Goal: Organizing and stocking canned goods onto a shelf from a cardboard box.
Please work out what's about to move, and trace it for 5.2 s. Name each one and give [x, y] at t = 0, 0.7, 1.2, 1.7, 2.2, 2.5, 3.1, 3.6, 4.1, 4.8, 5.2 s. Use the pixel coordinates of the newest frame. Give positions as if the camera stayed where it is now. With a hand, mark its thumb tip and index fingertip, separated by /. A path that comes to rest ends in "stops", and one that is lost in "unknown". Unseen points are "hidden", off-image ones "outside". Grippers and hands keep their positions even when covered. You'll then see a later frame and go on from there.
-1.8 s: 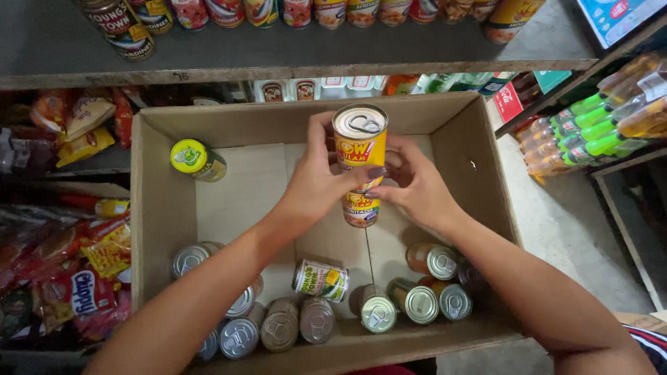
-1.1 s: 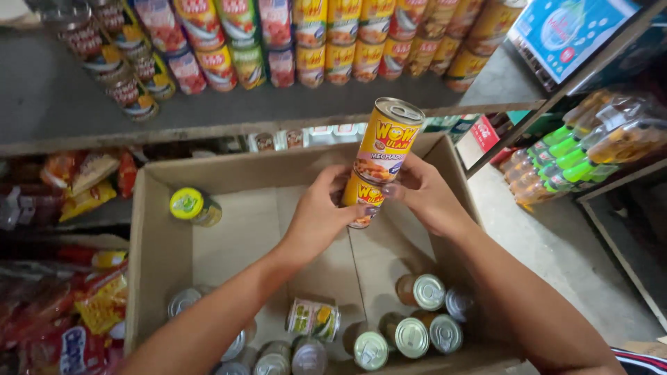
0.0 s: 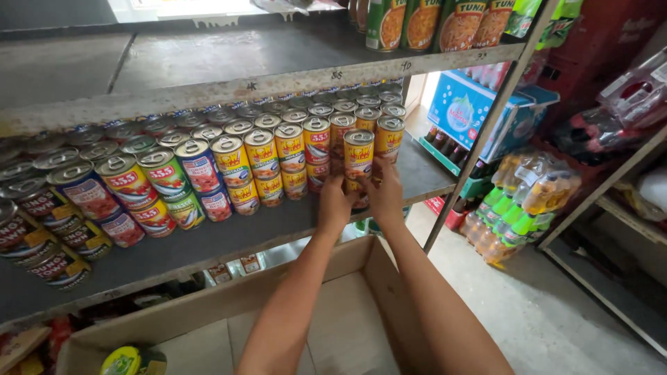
yellow Wow Ulam can: [357, 194] [358, 180] [348, 178] stops
yellow Wow Ulam menudo can: outside outside outside [370, 367] outside [319, 364] [310, 364] [305, 366] [293, 363] [269, 357] [232, 353]
orange-red can with gold pull-tab lid: outside outside outside outside outside outside outside [369, 340] [350, 345] stops
left hand: [355, 192]/[348, 172] [350, 178]/[340, 163] [356, 217]/[344, 193] outside/[311, 355] outside/[330, 356] outside/[322, 355] outside/[326, 346] [314, 362]/[320, 336] [299, 357]/[306, 331] [276, 348]/[285, 318] [238, 339]/[252, 304]
right hand: [363, 178]/[375, 158] [359, 182]/[369, 171] [370, 174]/[373, 168] outside [356, 371]/[341, 344] outside/[379, 344] outside [373, 342]/[371, 314] outside outside outside

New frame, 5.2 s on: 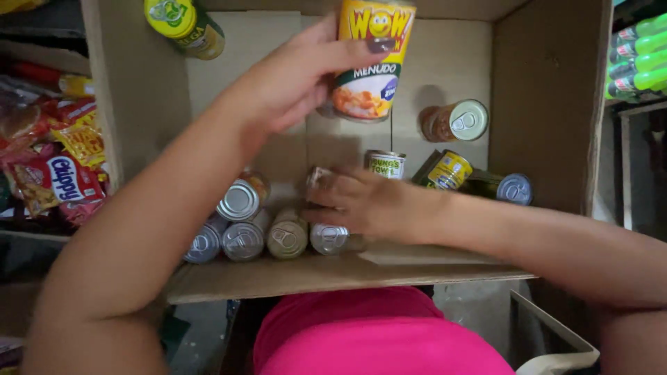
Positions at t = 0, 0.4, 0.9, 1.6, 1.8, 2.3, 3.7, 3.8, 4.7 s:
yellow Wow Ulam menudo can: [370, 59] [346, 52] [365, 103] [355, 114] [354, 123] [386, 89] outside outside outside
yellow Wow Ulam lechon paksiw can: hidden hidden hidden [226, 74] [289, 59] outside outside outside outside
white Young's Town mackerel can: [321, 183] [332, 180] [339, 176] stops
left hand: [372, 51]/[384, 21] [351, 43]/[366, 13] [295, 137]/[283, 71] [226, 86]/[184, 40] [282, 8]/outside outside outside outside outside
right hand: [355, 223]/[309, 203] [339, 210]/[313, 168] [354, 144]/[349, 112] [352, 157]/[355, 104] [346, 164]/[355, 101] [375, 126]/[394, 48] outside outside outside

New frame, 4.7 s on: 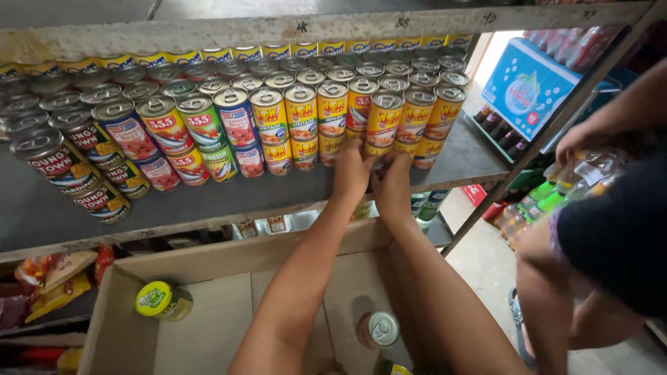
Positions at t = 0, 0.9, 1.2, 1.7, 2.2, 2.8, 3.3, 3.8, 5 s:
orange-red can with gold pull-tab lid: [377, 329] [377, 329] [377, 329] [377, 329] [377, 329] [377, 329] [377, 329] [377, 329] [342, 359]
red and orange can with plain silver end: outside outside outside outside [309, 291] [305, 301] [308, 313] [306, 327] [281, 357]
left hand: [377, 156]/[365, 146] outside outside outside/[236, 338] outside outside/[196, 360] outside/[252, 351] outside/[249, 337] outside/[191, 373]
right hand: [374, 172]/[390, 159] [403, 186]/[399, 178] [262, 362]/[245, 332] outside/[282, 356] [339, 289]/[327, 273] [339, 294]/[327, 275] [329, 311]/[333, 256] [339, 318]/[325, 275] [354, 351]/[340, 307]

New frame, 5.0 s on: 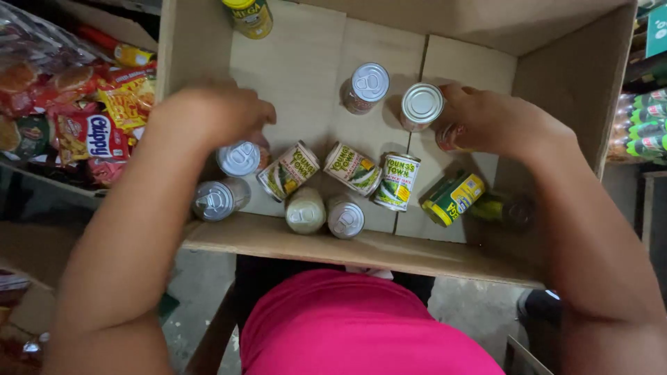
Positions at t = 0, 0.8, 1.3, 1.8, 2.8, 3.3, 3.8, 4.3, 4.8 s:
white Young's Town mackerel can: [353, 169] [340, 149] [395, 74] outside [438, 33] [431, 42] [397, 6] outside outside
white Young's Town mackerel can: [288, 171] [278, 168] [329, 115] [388, 111] [405, 123] [392, 130] [391, 105] outside outside
left hand: [255, 145]/[266, 114] [300, 167]/[308, 133] [345, 126]/[337, 61] [372, 122]/[377, 64] [413, 119]/[401, 72] [404, 99]/[406, 72] [388, 72]/[388, 43] outside outside
right hand: [446, 143]/[441, 96] [351, 175]/[343, 126] [403, 89]/[393, 62] outside [442, 43]/outside [426, 54]/[437, 7] [412, 81]/[429, 8] outside outside

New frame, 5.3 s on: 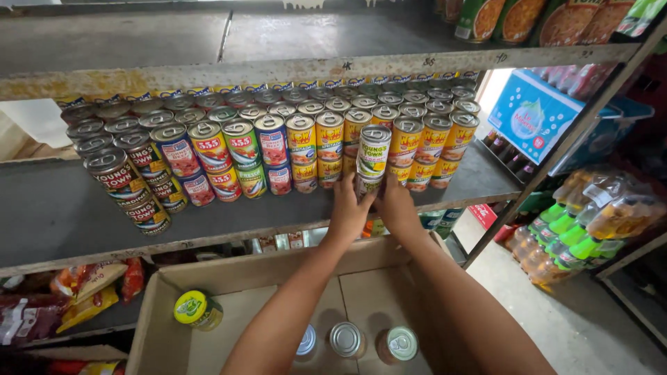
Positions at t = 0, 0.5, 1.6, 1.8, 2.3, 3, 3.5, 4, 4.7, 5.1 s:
white Young's Town mackerel can: outside outside outside outside outside [337, 299] [348, 274] [334, 292] [326, 303] [321, 293]
white Young's Town mackerel can: outside outside outside outside outside outside [286, 351] [303, 357] [311, 370] [309, 363]
left hand: [373, 195]/[353, 172] [370, 183]/[359, 179] outside/[259, 340] outside outside outside [254, 355]/[283, 285] [311, 355]/[298, 301] [324, 365]/[321, 319] [321, 360]/[315, 300]
right hand: [374, 194]/[385, 178] [368, 198]/[376, 187] [338, 337]/[324, 312] outside outside [355, 282]/[326, 278] [363, 273]/[331, 265] [350, 299]/[328, 268] [330, 321]/[325, 274] [327, 342]/[322, 264]

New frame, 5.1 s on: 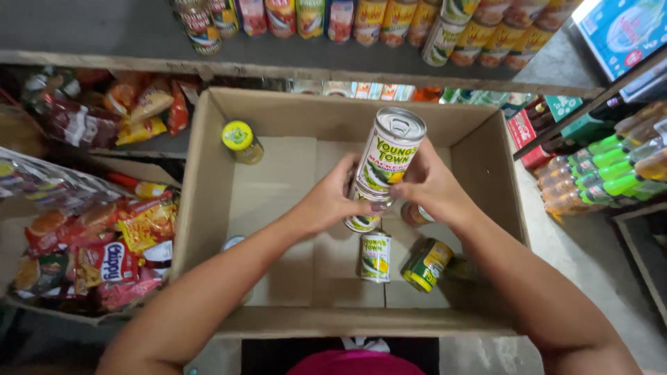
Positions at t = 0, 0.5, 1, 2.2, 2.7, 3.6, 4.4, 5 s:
white Young's Town mackerel can: [375, 257] [375, 257] [375, 257] [375, 257] [375, 257] [375, 257] [374, 275] [365, 279]
white Young's Town mackerel can: [389, 152] [389, 50] [423, 8] [434, 2] hidden hidden hidden hidden
white Young's Town mackerel can: [366, 208] [379, 119] [411, 67] [418, 52] hidden hidden hidden hidden
left hand: [378, 208]/[376, 162] [394, 110]/[380, 65] [427, 53]/[411, 25] [422, 53]/[400, 21] [366, 184]/[367, 144] [339, 218]/[343, 191] [271, 262]/[253, 248] [225, 323]/[210, 308]
right hand: [393, 189]/[394, 126] [381, 144]/[405, 89] [405, 73]/[429, 46] [434, 110]/[453, 72] [432, 182]/[434, 150] [422, 192]/[422, 181] [379, 283]/[397, 259] [362, 288]/[363, 252]

